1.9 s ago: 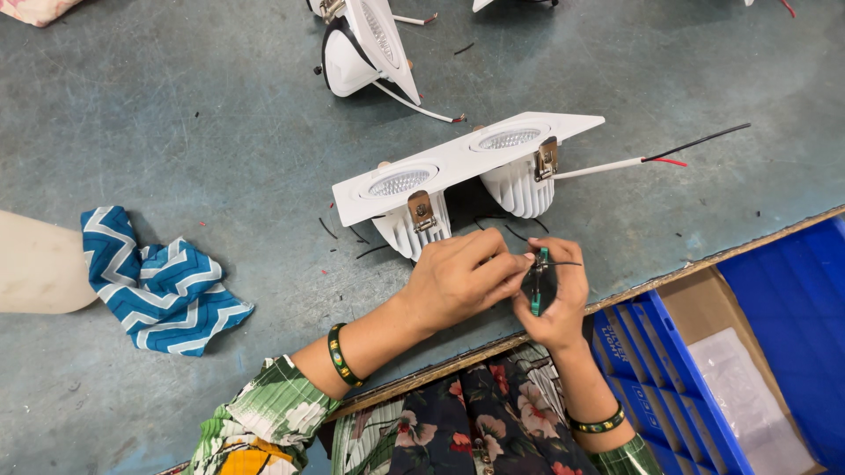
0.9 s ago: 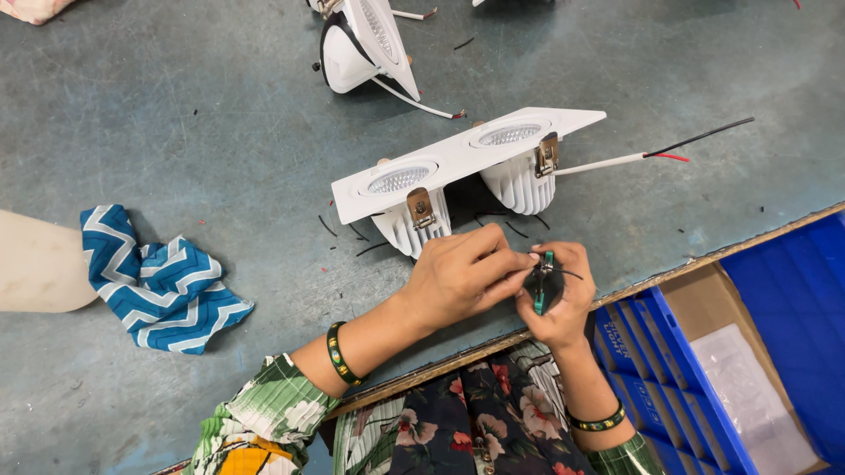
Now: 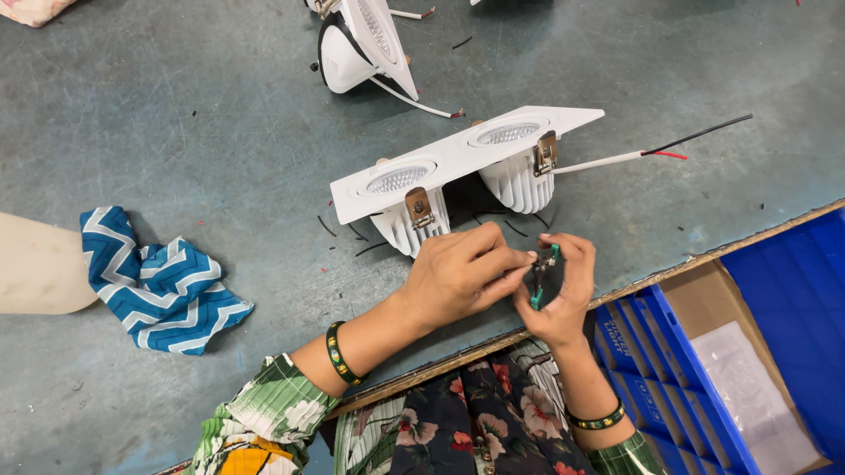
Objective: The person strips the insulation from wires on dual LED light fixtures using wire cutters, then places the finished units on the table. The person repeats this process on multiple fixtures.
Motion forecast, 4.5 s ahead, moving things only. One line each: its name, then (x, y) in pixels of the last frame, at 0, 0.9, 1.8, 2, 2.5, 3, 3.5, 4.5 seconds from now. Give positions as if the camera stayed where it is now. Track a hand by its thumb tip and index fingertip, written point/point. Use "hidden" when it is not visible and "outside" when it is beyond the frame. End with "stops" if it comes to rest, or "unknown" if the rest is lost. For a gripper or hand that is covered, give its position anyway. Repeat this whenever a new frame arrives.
green-handled wire cutters: (543, 273) (548, 264) (549, 266) (548, 267) (589, 265) (580, 259) (571, 244) (539, 269)
left hand: (523, 274)/(524, 259) (497, 242)/(496, 230) (512, 248)/(512, 210) (517, 253)/(524, 211) (523, 281)/(527, 264) (522, 287)/(523, 274) (518, 298)/(516, 285) (521, 272)/(519, 252)
right hand: (520, 278)/(548, 237) (520, 274)/(548, 227) (521, 276)/(549, 227) (521, 276)/(548, 228) (559, 284)/(572, 224) (554, 285)/(554, 213) (542, 275)/(545, 201) (508, 274)/(542, 234)

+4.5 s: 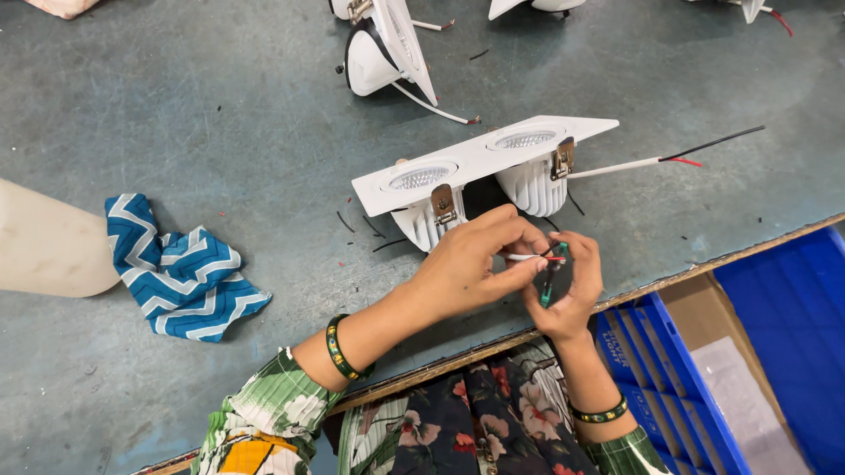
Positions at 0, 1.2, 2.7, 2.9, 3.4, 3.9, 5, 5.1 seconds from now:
green-handled wire cutters: (552, 269) (557, 278) (539, 292) (559, 275) (549, 275) (550, 279) stops
left hand: (540, 268)/(538, 249) (540, 271)/(539, 254) (535, 262)/(527, 257) (534, 258)/(535, 252) (535, 269)/(535, 256) (531, 267)/(526, 261) (533, 269)/(534, 265) (533, 269)/(534, 266)
right hand: (522, 273)/(556, 236) (533, 272)/(561, 253) (519, 320)/(518, 280) (545, 313)/(531, 275) (522, 293)/(542, 247) (519, 293)/(550, 249) (526, 288)/(554, 255) (527, 287)/(554, 255)

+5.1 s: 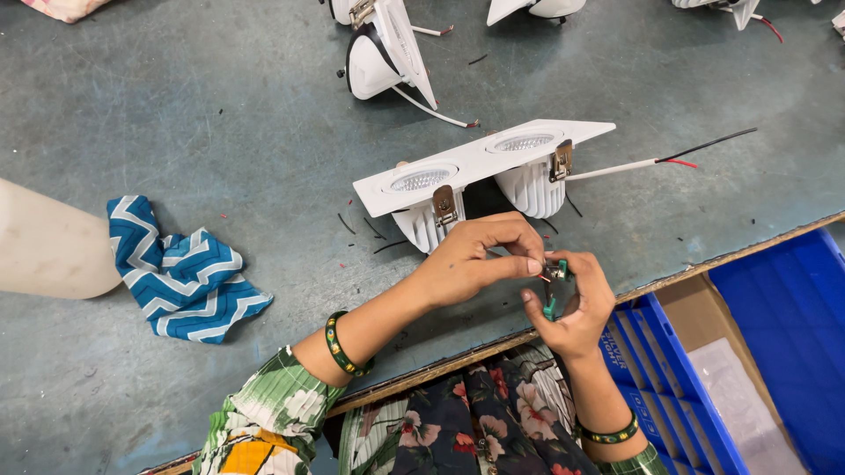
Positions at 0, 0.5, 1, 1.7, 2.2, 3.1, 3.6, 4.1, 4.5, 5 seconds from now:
green-handled wire cutters: (553, 282) (564, 285) (546, 291) (618, 264) (618, 265) (620, 266) (617, 272) stops
left hand: (533, 269)/(534, 266) (536, 271)/(533, 269) (536, 268)/(526, 271) (527, 247)/(528, 261) (534, 257)/(542, 260) (658, 220)/(669, 155) (622, 235)/(625, 219) (571, 255)/(568, 241) (577, 266)/(576, 245) (554, 244)/(577, 222)
right hand: (526, 287)/(554, 255) (542, 278)/(564, 264) (524, 311)/(527, 279) (618, 293)/(581, 261) (608, 289)/(587, 243) (602, 288)/(586, 244) (598, 298)/(586, 246) stops

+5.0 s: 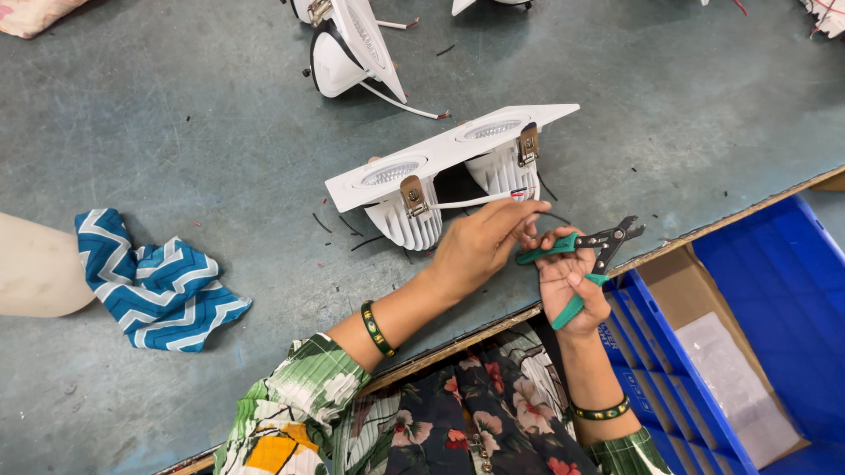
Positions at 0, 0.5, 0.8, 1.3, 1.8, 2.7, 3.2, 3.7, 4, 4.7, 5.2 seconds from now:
green-handled wire cutters: (595, 255) (571, 252) (566, 249) (566, 251) (567, 252) (569, 254) (563, 255) (592, 250) (567, 259) (567, 249) (569, 250)
left hand: (526, 228)/(546, 204) (538, 232)/(545, 222) (541, 233)/(549, 220) (544, 238)/(550, 225) (540, 235)/(545, 226) (539, 235)/(543, 226) (539, 242)/(542, 236) (542, 238)/(546, 230) (544, 240)/(549, 229) stops
right hand: (576, 280)/(561, 230) (544, 271)/(575, 224) (544, 265)/(575, 216) (545, 262)/(577, 222) (548, 260)/(571, 236) (549, 257)/(572, 242) (535, 267)/(567, 229) (562, 264)/(576, 225) (536, 271)/(565, 231) (540, 251)/(573, 223) (543, 250)/(579, 224)

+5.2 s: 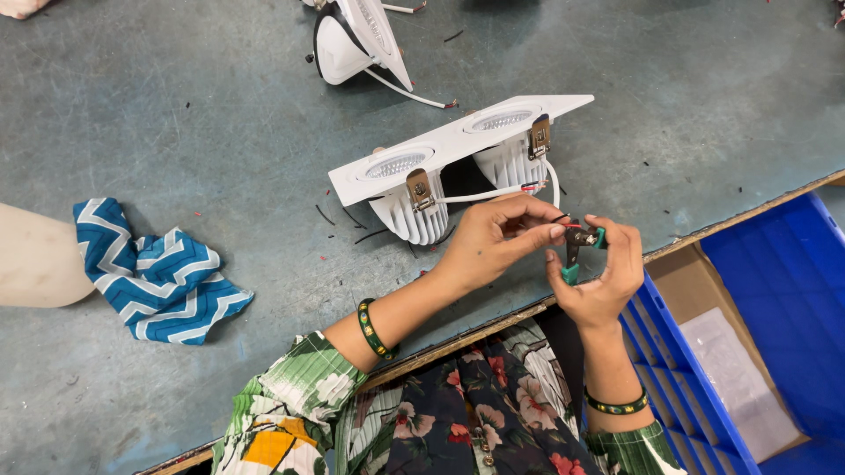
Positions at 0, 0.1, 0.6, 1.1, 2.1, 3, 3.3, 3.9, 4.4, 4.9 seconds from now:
green-handled wire cutters: (578, 247) (578, 247) (584, 249) (574, 251) (572, 251) (564, 249) (564, 250) (572, 250) (567, 260) (709, 245)
left hand: (554, 232)/(562, 222) (555, 233)/(562, 222) (555, 231)/(561, 220) (552, 234)/(548, 216) (538, 215)/(541, 205) (539, 228)/(539, 214) (538, 229)/(540, 215) (554, 231)/(550, 211) (547, 218)/(545, 207) (538, 194)/(539, 183)
right hand: (551, 246)/(590, 220) (552, 245)/(588, 221) (563, 240)/(592, 228) (545, 264)/(566, 243) (545, 266)/(552, 227) (539, 252)/(586, 220) (538, 249)/(581, 224) (543, 268)/(560, 239) (554, 294)/(547, 259) (706, 275)/(677, 228)

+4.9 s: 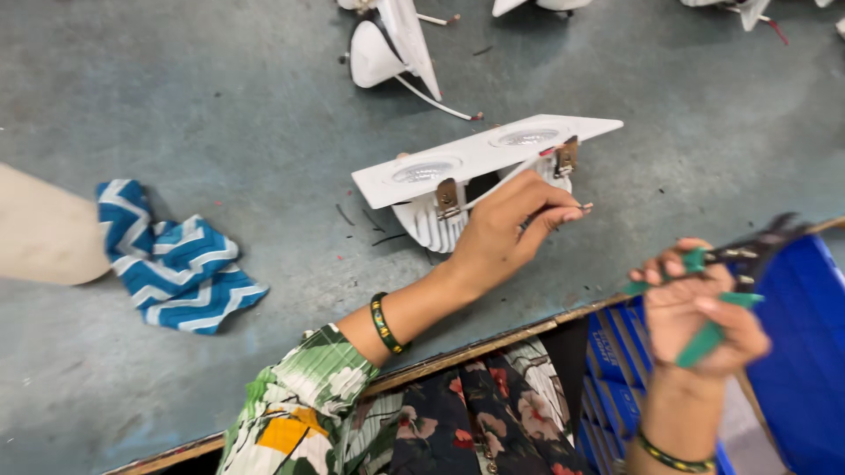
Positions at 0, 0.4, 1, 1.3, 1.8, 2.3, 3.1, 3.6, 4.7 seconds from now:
white dual LED light fixture: (482, 162) (482, 162) (482, 162) (482, 162) (502, 166) (649, 116) (697, 10) outside outside
green-handled wire cutters: (726, 277) (646, 257) (614, 264) (617, 265) (610, 264) (609, 266) (586, 278) (585, 286) (541, 243)
left hand: (565, 213)/(567, 202) (556, 206)/(559, 194) (550, 216)/(561, 204) (411, 200)/(400, 111) (406, 225)/(408, 180) (562, 172)/(546, 150) (658, 79)/(701, 56) (654, 31)/(693, 6) (491, 157)/(498, 111)
right hand: (721, 306)/(695, 257) (609, 262)/(643, 220) (582, 270)/(616, 229) (580, 273)/(616, 231) (574, 272)/(613, 229) (576, 272)/(616, 232) (562, 283)/(596, 241) (559, 282)/(592, 248) (545, 254)/(595, 206)

